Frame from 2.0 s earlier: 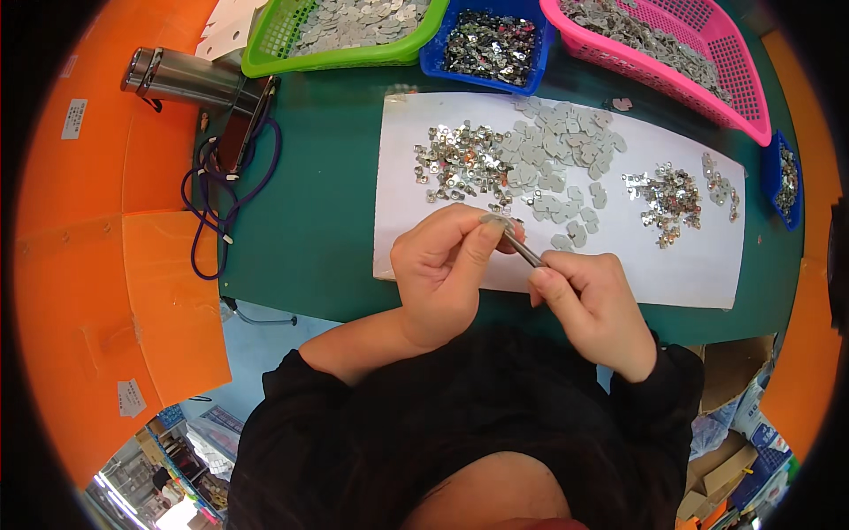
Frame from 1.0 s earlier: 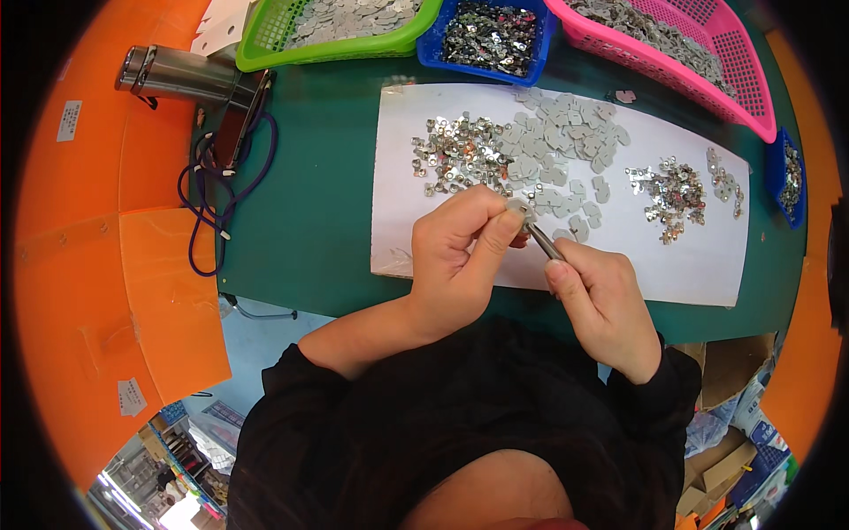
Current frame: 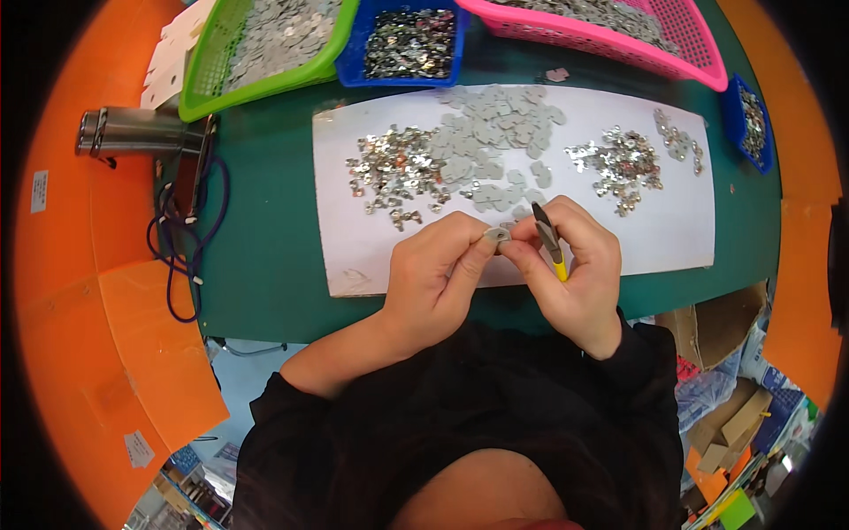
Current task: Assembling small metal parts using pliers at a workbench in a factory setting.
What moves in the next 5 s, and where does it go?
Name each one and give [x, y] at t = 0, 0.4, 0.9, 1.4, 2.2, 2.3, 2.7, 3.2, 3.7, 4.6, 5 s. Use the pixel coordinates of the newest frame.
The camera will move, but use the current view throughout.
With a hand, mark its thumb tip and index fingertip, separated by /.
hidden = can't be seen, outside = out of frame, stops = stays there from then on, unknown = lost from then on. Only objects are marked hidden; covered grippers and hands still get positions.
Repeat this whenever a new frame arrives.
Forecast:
yellow-handled needle-nose pliers: [552, 244] [707, 166] [720, 181] [738, 216] [712, 217] [713, 219] [684, 203] [602, 177] [644, 197] [532, 263] [516, 244]
pile of small shiny metal clips: [622, 166] [622, 166] [622, 166] [643, 183] [650, 179] [640, 181] [590, 192] [516, 190] stops
small gray plate with metal clips: hidden hidden hidden hidden hidden hidden hidden hidden hidden [484, 243] [390, 219]
left hand: [491, 245]/[492, 247] [454, 221]/[458, 217] [430, 204]/[437, 202] [634, 193]/[649, 161] [643, 218]/[665, 193] [634, 214]/[654, 191] [566, 220]/[595, 202] [413, 133]/[422, 118] [421, 224]/[412, 209] [454, 247]/[453, 219] [387, 222]/[393, 205]
right hand: [513, 248]/[527, 238] [690, 160]/[695, 161] [719, 169]/[707, 149] [733, 199]/[729, 185] [701, 195]/[692, 178] [703, 196]/[692, 180] [673, 180]/[644, 160] [589, 161]/[539, 144] [616, 179]/[618, 180] [505, 242]/[508, 232] [500, 229]/[495, 217]

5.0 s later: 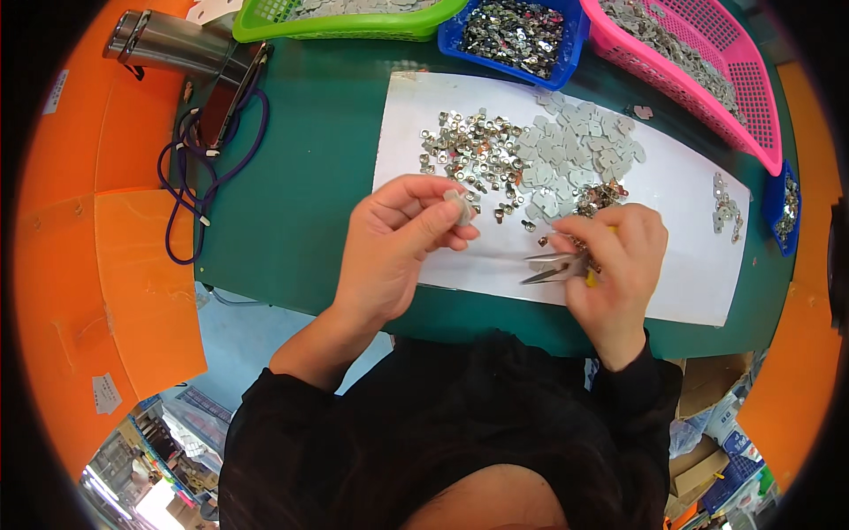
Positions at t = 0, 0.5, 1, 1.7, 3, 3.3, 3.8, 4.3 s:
yellow-handled needle-nose pliers: [574, 265] [554, 262] [625, 267] [608, 256] [583, 331] [585, 321] [601, 280] [593, 300]
small gray plate with metal clips: [458, 207] [483, 210] [544, 240] [551, 254] [573, 274] [576, 267] [562, 246] [555, 247]
left hand: [456, 209]/[463, 192] [474, 211]/[484, 187] [535, 243]/[536, 222] [526, 254]/[537, 246] [561, 274]/[570, 255] [564, 271]/[571, 259] [553, 229]/[563, 225] [539, 231]/[564, 224]
right hand: [560, 245]/[564, 234] [553, 230]/[554, 224] [584, 242]/[586, 250] [572, 252]/[550, 264] [587, 278]/[598, 283] [599, 268]/[606, 270] [575, 249]/[592, 239] [568, 268]/[573, 236]

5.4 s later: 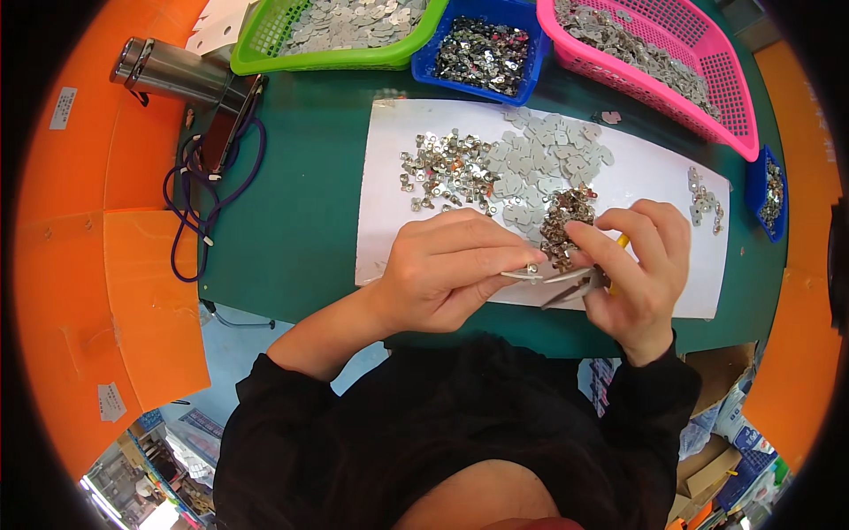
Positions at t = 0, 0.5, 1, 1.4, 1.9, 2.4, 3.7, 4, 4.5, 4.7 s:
yellow-handled needle-nose pliers: [592, 278] [574, 266] [572, 264] [584, 247] [570, 247] [579, 258] [570, 261] [564, 261] [551, 287] [531, 297]
small gray plate with metal clips: [523, 274] [515, 271] [522, 270] [503, 228] [507, 216] [532, 224] [521, 229] [517, 227] [502, 254] [471, 264]
left hand: [506, 268]/[530, 254] [500, 261]/[522, 251] [500, 253]/[529, 239] [498, 228]/[517, 239] [506, 213]/[524, 236] [524, 224]/[534, 241] [519, 232]/[526, 242] [515, 233]/[523, 246] [498, 258]/[506, 274] [462, 256]/[469, 269]
right hand: [582, 253]/[585, 228] [584, 237]/[590, 212] [579, 239]/[592, 232] [587, 251]/[592, 238] [586, 244]/[598, 249] [563, 271]/[580, 272] [555, 272]/[570, 276] [552, 272]/[564, 276] [538, 298]/[546, 297] [540, 294]/[554, 293]

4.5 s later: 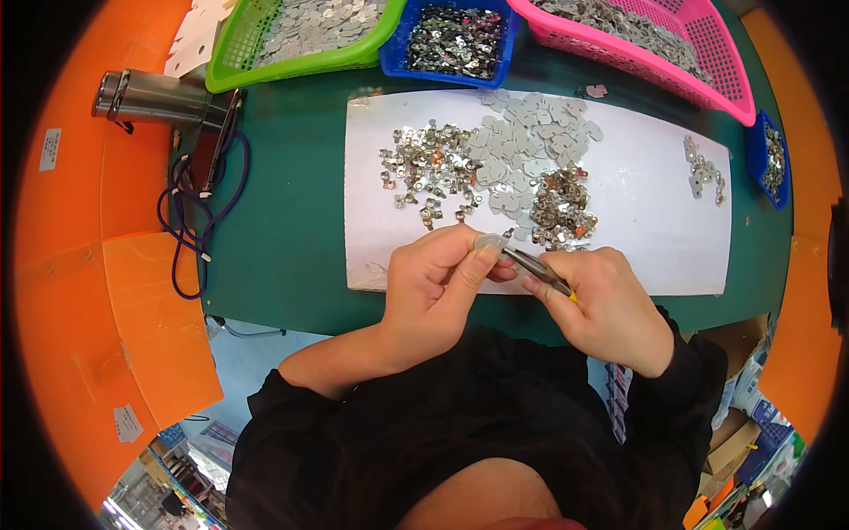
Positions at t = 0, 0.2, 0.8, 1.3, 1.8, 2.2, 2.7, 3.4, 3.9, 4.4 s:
yellow-handled needle-nose pliers: [547, 274] [528, 286] [655, 272] [584, 277] [609, 242] [597, 241] [587, 248] [578, 256] [578, 268] [569, 278]
small gray plate with metal clips: [491, 244] [460, 257] [398, 211] [487, 236] [543, 261] [538, 263] [536, 271] [539, 265] [521, 263] [512, 277]
left hand: [486, 249]/[497, 264] [449, 250]/[460, 262] [384, 207]/[413, 230] [477, 237]/[490, 252] [527, 261]/[533, 270] [525, 264]/[525, 267] [522, 272]/[523, 266] [514, 265]/[533, 248] [509, 254]/[520, 240] [505, 263]/[516, 253]
right hand: [534, 286]/[543, 285] [537, 282]/[551, 280] [638, 254]/[647, 230] [593, 267]/[575, 246] [561, 243]/[574, 243] [557, 243]/[575, 252] [560, 260]/[582, 248] [561, 273]/[567, 250] [577, 277]/[592, 255] [582, 285]/[582, 251]

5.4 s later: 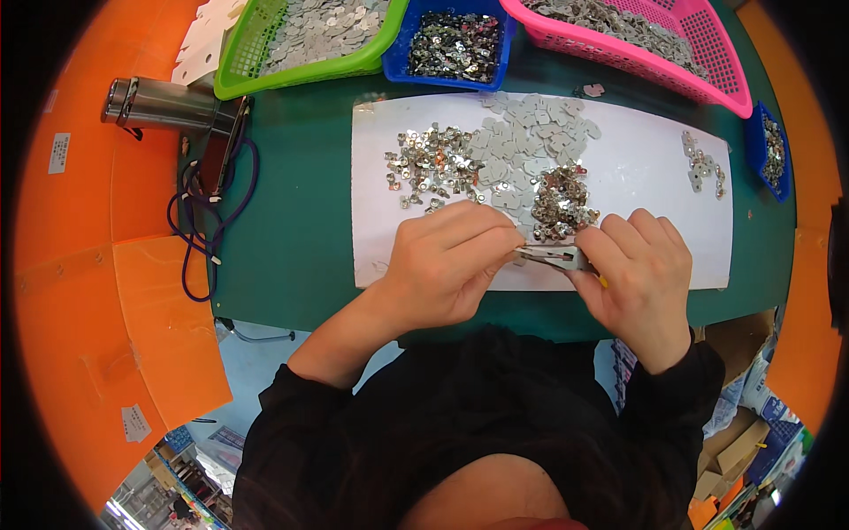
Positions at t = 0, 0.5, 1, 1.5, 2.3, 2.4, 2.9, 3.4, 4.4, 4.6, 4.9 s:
yellow-handled needle-nose pliers: [572, 257] [555, 280] [554, 274] [551, 277] [570, 277] [569, 277] [565, 279] [561, 281] [546, 273] [548, 272] [609, 253]
left hand: [508, 244]/[510, 240] [511, 247]/[511, 253] [508, 247]/[509, 253] [508, 252]/[506, 259] [513, 252]/[507, 268] [512, 253]/[506, 268] [509, 255]/[508, 267] [512, 261]/[507, 274] [503, 254]/[499, 262] [503, 253]/[501, 260] [512, 251]/[519, 267]
right hand: [574, 268]/[593, 253] [551, 291]/[574, 343] [549, 280]/[577, 337] [539, 292]/[574, 333] [550, 300]/[582, 294] [551, 297]/[585, 292] [550, 300]/[585, 301] [544, 297]/[573, 303] [537, 286]/[564, 298] [538, 287]/[565, 293] [558, 276]/[558, 244]

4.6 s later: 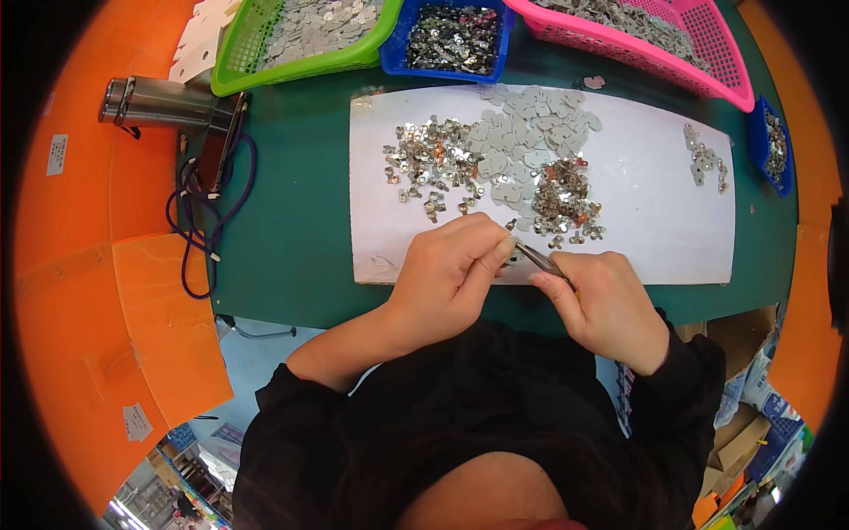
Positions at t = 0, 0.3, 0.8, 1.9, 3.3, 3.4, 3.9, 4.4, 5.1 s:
yellow-handled needle-nose pliers: [548, 266] [610, 247] [591, 247] [593, 257] [713, 189] [737, 213] [681, 240] [555, 249] [602, 205]
small gray plate with metal clips: [511, 250] [520, 252] [524, 247] [537, 243] [677, 177] stops
small flat gray plate: hidden hidden hidden hidden hidden hidden hidden [506, 207] [548, 207]
left hand: [503, 248]/[500, 254] [512, 245]/[518, 262] [511, 231]/[524, 274] [512, 246]/[531, 272] [432, 173]/[437, 172] [415, 159]/[415, 154] [501, 201]/[498, 183] [502, 221]/[497, 198] [532, 206]/[553, 172]
right hand: [538, 281]/[566, 287] [559, 270]/[558, 238] [545, 254]/[550, 242] [541, 256]/[551, 227] [705, 183]/[704, 182] [717, 195]/[707, 193] [657, 219]/[657, 213] [559, 236]/[550, 218] [566, 196]/[571, 193]

